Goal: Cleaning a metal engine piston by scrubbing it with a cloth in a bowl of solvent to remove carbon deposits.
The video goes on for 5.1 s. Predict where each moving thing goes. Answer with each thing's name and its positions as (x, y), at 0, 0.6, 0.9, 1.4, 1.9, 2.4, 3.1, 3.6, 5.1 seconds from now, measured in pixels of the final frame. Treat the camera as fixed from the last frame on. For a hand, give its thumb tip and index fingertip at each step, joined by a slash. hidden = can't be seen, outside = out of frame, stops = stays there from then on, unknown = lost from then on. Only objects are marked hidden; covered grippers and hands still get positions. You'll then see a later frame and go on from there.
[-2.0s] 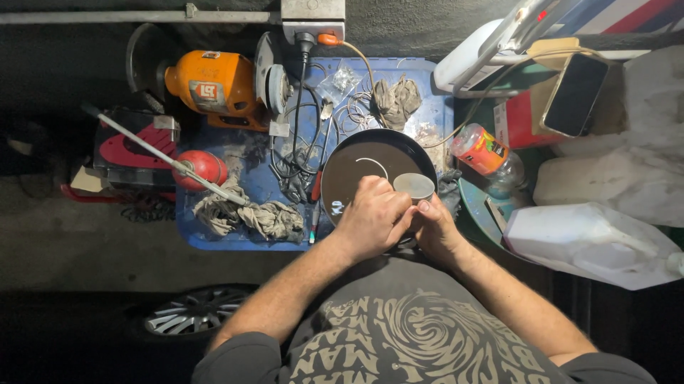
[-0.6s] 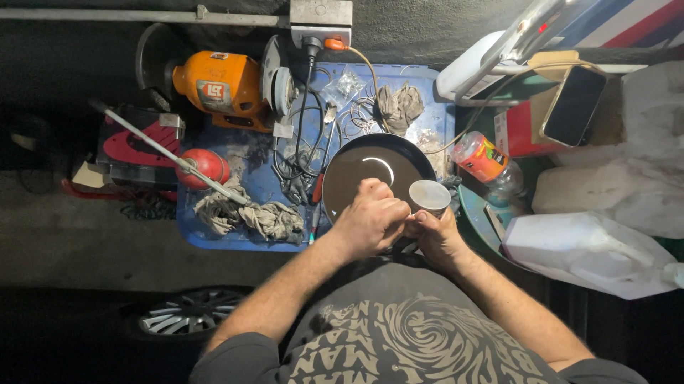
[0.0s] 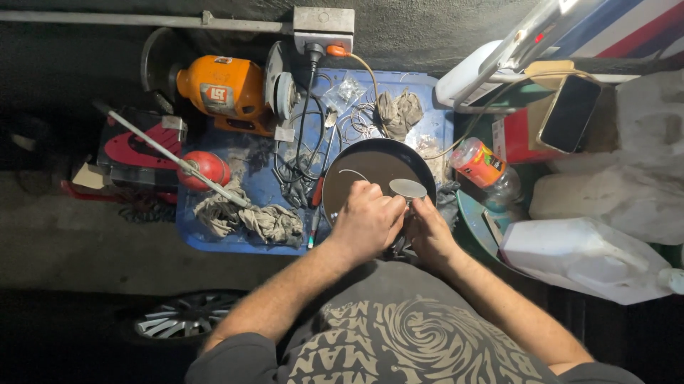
metal piston with connecting rod: (408, 194) (412, 201) (423, 202) (434, 205) (427, 200) (434, 198) (430, 195) (427, 198) (422, 200)
thin curved piston ring piece: (356, 173) (370, 180) (363, 180) (340, 166) (338, 157) (337, 166) (359, 176) (389, 190) (387, 166)
left hand: (407, 212)/(395, 216) (417, 225)/(405, 227) (412, 224)/(401, 229) (387, 217)/(385, 221) (372, 193)/(369, 197) (362, 204)/(359, 198) (374, 193)/(373, 194) (393, 195)/(405, 198) (434, 216)/(419, 212)
right hand: (417, 199)/(406, 186) (421, 214)/(404, 194) (419, 217)/(407, 201) (440, 217)/(415, 189) (445, 200)/(410, 183) (449, 195)/(419, 185) (444, 191)/(418, 189) (446, 196)/(417, 187) (431, 213)/(415, 188)

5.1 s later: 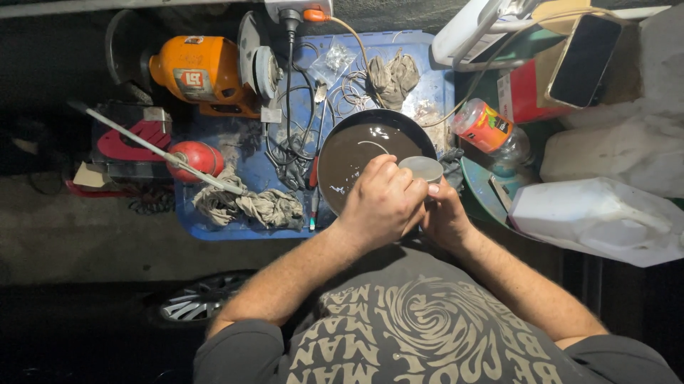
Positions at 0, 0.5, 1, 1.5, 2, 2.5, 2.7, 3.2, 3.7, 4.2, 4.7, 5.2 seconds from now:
metal piston with connecting rod: (421, 174) (425, 181) (430, 180) (427, 183) (426, 183) (425, 186) (429, 186) (435, 198) (426, 185) (436, 192) (434, 186) (423, 179)
thin curved piston ring piece: (376, 144) (384, 151) (383, 147) (390, 149) (385, 148) (380, 154) (378, 156) (393, 155) (375, 159) (384, 159) (377, 151) (366, 150)
left hand: (429, 195)/(414, 192) (425, 208)/(414, 201) (418, 209)/(410, 203) (423, 216)/(415, 207) (421, 210)/(416, 206) (423, 212)/(416, 208) (423, 215)/(411, 213) (415, 225)/(408, 218) (421, 216)/(414, 211) (418, 223)/(416, 216) (409, 220)/(408, 211) (403, 208)/(399, 203)
right hand: (431, 187)/(413, 161) (428, 196)/(414, 171) (435, 198)/(414, 174) (440, 211)/(414, 163) (434, 205)/(407, 162) (435, 205)/(408, 174) (430, 210)/(406, 175) (432, 218)/(413, 185) (433, 207)/(405, 171) (429, 215)/(408, 183) (430, 208)/(411, 178) (433, 192)/(412, 164)

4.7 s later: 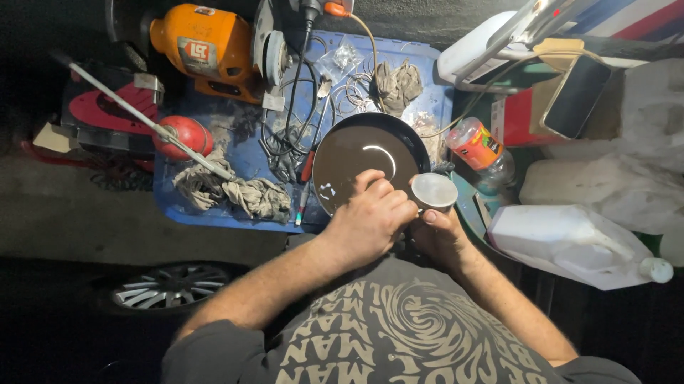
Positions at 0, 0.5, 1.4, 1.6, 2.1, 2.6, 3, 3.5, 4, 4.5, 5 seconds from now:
metal piston with connecting rod: (433, 194) (421, 186) (414, 192) (424, 194) (441, 204) (445, 192) (446, 194) (447, 193) (432, 191) (426, 191) (423, 193)
thin curved piston ring piece: (386, 153) (375, 150) (373, 155) (365, 155) (335, 126) (336, 121) (331, 137) (323, 147) (347, 147) (395, 146) (401, 150)
left hand: (409, 224)/(409, 215) (405, 211)/(401, 206) (403, 221)/(403, 219) (396, 215)/(395, 214) (375, 198)/(374, 199) (370, 183)/(365, 189) (355, 176)/(351, 177) (351, 185)/(350, 177) (366, 176)/(362, 174) (427, 205)/(415, 201) (432, 208)/(414, 208)
right hand: (428, 214)/(411, 184) (431, 200)/(412, 170) (420, 213)/(413, 179) (413, 215)/(409, 185) (441, 233)/(421, 186) (465, 208)/(423, 179) (471, 201)/(423, 179) (470, 199)/(426, 179) (455, 195)/(416, 174) (431, 203)/(410, 180) (429, 210)/(410, 181)

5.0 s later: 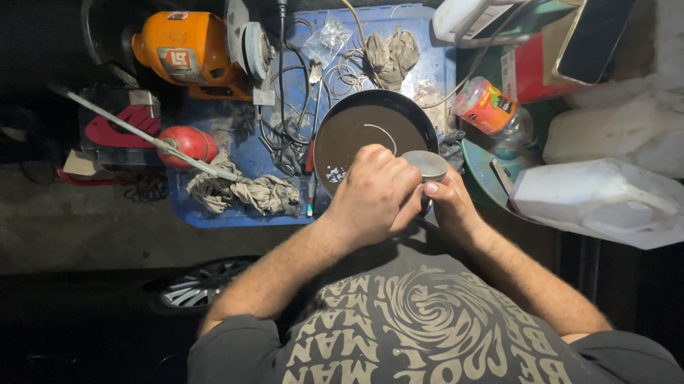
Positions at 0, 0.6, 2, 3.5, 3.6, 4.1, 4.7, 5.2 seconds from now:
metal piston with connecting rod: (424, 171) (431, 189) (430, 182) (439, 167) (446, 165) (431, 158) stops
thin curved piston ring piece: (386, 131) (383, 153) (386, 139) (329, 112) (325, 116) (342, 121) (369, 130) (374, 130)
left hand: (426, 189)/(409, 190) (429, 212)/(406, 217) (420, 214)/(411, 209) (375, 173)/(370, 180) (368, 162)/(364, 166) (370, 173)/(365, 178) (425, 177)/(405, 182) (435, 182)/(416, 183)
right hand: (431, 188)/(410, 159) (428, 204)/(410, 192) (429, 217)/(408, 160) (438, 178)/(437, 142) (461, 165)/(441, 136) (463, 144)/(416, 139) (452, 157)/(429, 143) (442, 178)/(415, 144)

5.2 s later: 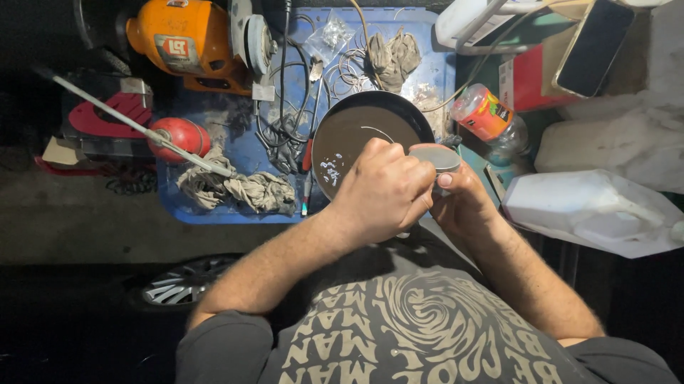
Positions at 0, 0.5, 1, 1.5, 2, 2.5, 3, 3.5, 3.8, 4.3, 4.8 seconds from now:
metal piston with connecting rod: (435, 163) (449, 171) (427, 159) (419, 167) (424, 178) (411, 168) (409, 182) (404, 189) (406, 196) (401, 186) (407, 196)
thin curved piston ring piece: (381, 131) (377, 138) (362, 133) (361, 142) (367, 145) (328, 132) (340, 149) (346, 138) (357, 137) (323, 137) (341, 141)
left hand: (441, 186)/(420, 187) (442, 203)/(423, 195) (429, 190)/(419, 183) (421, 198)/(410, 195) (418, 212)/(409, 206) (408, 188)/(396, 179) (418, 209)/(400, 202) (399, 216)/(386, 201) (394, 225)/(380, 207) (389, 205)/(378, 197) (398, 218)/(383, 209)
right hand: (444, 183)/(417, 147) (439, 188)/(433, 155) (439, 172)/(420, 136) (433, 186)/(403, 146) (429, 207)/(407, 155) (409, 172)/(390, 152) (410, 214)/(377, 173) (403, 198)/(378, 183) (398, 211)/(377, 189) (401, 196)/(369, 166) (438, 239)/(373, 178)

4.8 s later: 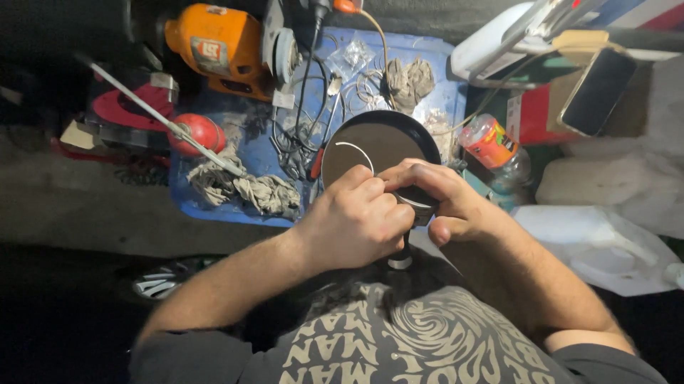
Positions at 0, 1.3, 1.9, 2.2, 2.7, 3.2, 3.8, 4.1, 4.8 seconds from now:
metal piston with connecting rod: (417, 206) (417, 222) (401, 207) (409, 196) (407, 204) (407, 213) (418, 208) (427, 191) (425, 244)
thin curved piston ring piece: (359, 149) (375, 157) (340, 149) (334, 154) (356, 155) (337, 139) (344, 148) hidden hidden
left hand: (405, 227)/(391, 217) (397, 247)/(384, 233) (383, 221)/(378, 209) (399, 215)/(393, 205) (397, 220)/(388, 212) (376, 207)/(366, 204) (372, 217)/(364, 220) (479, 272)/(480, 261) (446, 195)/(443, 198)
right hand: (443, 248)/(385, 187) (402, 240)/(389, 207) (406, 207)/(382, 183) (410, 203)/(394, 177) (402, 211)/(377, 191) (401, 218)/(388, 194) (427, 212)/(410, 182) (443, 194)/(427, 167) (460, 192)/(434, 214)

